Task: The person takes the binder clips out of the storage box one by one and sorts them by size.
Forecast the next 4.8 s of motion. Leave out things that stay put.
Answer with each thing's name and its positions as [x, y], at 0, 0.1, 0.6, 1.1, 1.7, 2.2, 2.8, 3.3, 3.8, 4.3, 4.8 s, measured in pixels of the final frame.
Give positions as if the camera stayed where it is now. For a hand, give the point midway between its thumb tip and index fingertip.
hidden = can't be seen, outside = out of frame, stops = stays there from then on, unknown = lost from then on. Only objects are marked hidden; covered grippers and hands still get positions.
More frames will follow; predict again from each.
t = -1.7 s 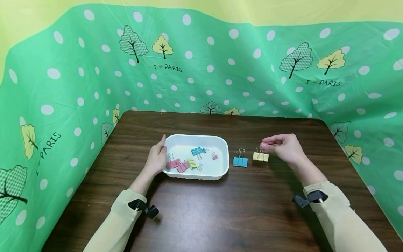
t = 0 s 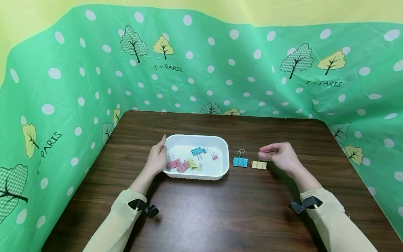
right hand: [267, 154] [267, 154] [267, 154] [270, 151] [277, 142] [275, 136] [257, 135] [242, 134] [226, 136] [215, 137] [209, 140]

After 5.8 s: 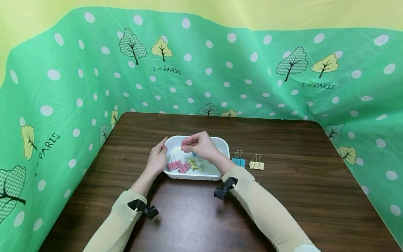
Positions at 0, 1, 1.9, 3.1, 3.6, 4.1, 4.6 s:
large pink binder clip: [174, 165] [174, 165] [174, 165] [180, 155] [180, 152] [187, 147] [200, 141]
right hand: [188, 147] [178, 152] [174, 156] [182, 144] [183, 141] [190, 136] [205, 128]

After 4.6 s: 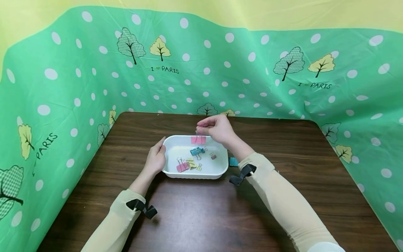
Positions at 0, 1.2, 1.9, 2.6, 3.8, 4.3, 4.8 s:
large pink binder clip: [198, 140] [235, 131] [251, 135] [265, 142] [276, 159] [276, 165] [277, 167]
right hand: [203, 128] [242, 118] [260, 122] [274, 130] [284, 148] [284, 154] [285, 156]

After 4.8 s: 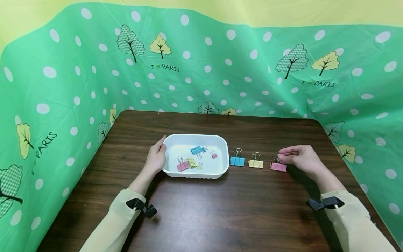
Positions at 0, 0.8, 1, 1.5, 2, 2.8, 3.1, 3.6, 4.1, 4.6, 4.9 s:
right hand: [287, 156] [289, 150] [290, 147] [285, 143] [274, 139] [245, 137] [233, 138] [213, 144] [206, 146] [206, 147] [205, 149]

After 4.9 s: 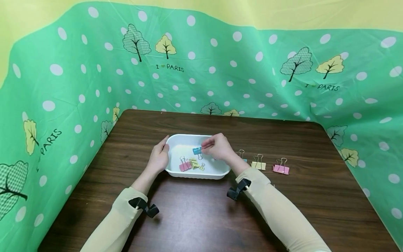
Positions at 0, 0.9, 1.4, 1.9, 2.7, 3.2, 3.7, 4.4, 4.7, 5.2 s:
medium blue binder clip: [198, 150] [195, 150] [196, 150] [196, 146] [200, 146] [203, 146] [206, 147] [212, 152] [218, 154] [226, 161]
right hand: [208, 150] [203, 150] [204, 147] [206, 143] [208, 140] [212, 140] [216, 141] [222, 145] [229, 147] [237, 155]

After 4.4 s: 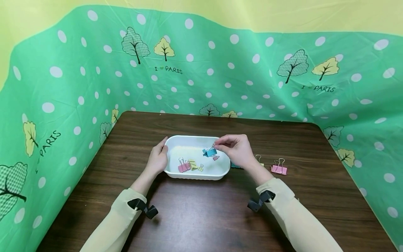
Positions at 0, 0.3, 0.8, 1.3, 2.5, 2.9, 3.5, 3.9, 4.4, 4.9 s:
medium blue binder clip: [210, 153] [216, 155] [224, 162] [231, 167] [232, 182] [231, 182] [231, 181] [238, 182] stops
right hand: [220, 146] [227, 148] [235, 155] [244, 161] [243, 175] [245, 173] [244, 174] [244, 172] [242, 170] [242, 167]

